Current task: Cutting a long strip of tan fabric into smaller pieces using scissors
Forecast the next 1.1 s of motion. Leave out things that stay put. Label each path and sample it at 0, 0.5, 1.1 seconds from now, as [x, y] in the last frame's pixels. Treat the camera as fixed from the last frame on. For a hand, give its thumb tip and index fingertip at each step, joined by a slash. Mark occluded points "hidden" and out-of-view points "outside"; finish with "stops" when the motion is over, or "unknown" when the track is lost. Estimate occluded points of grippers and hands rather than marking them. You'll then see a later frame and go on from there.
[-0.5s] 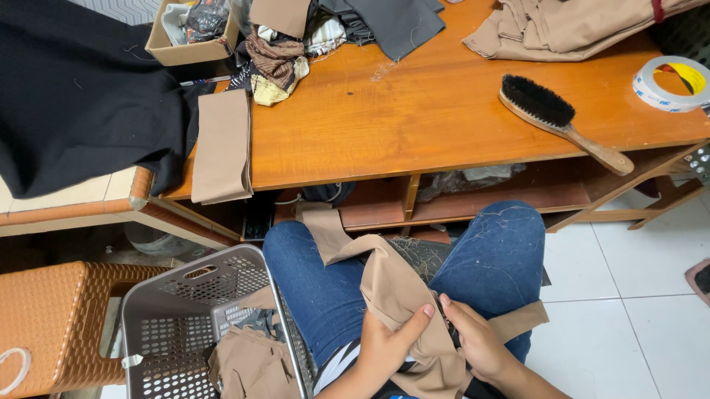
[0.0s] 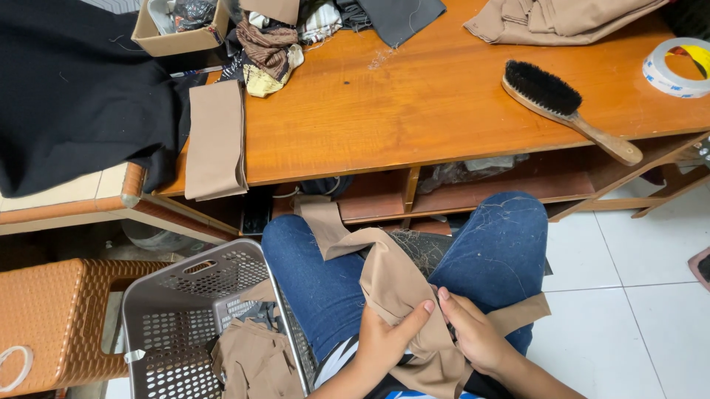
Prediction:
right hand: [441, 291]/[427, 312] [446, 290]/[446, 318] [442, 290]/[443, 316]

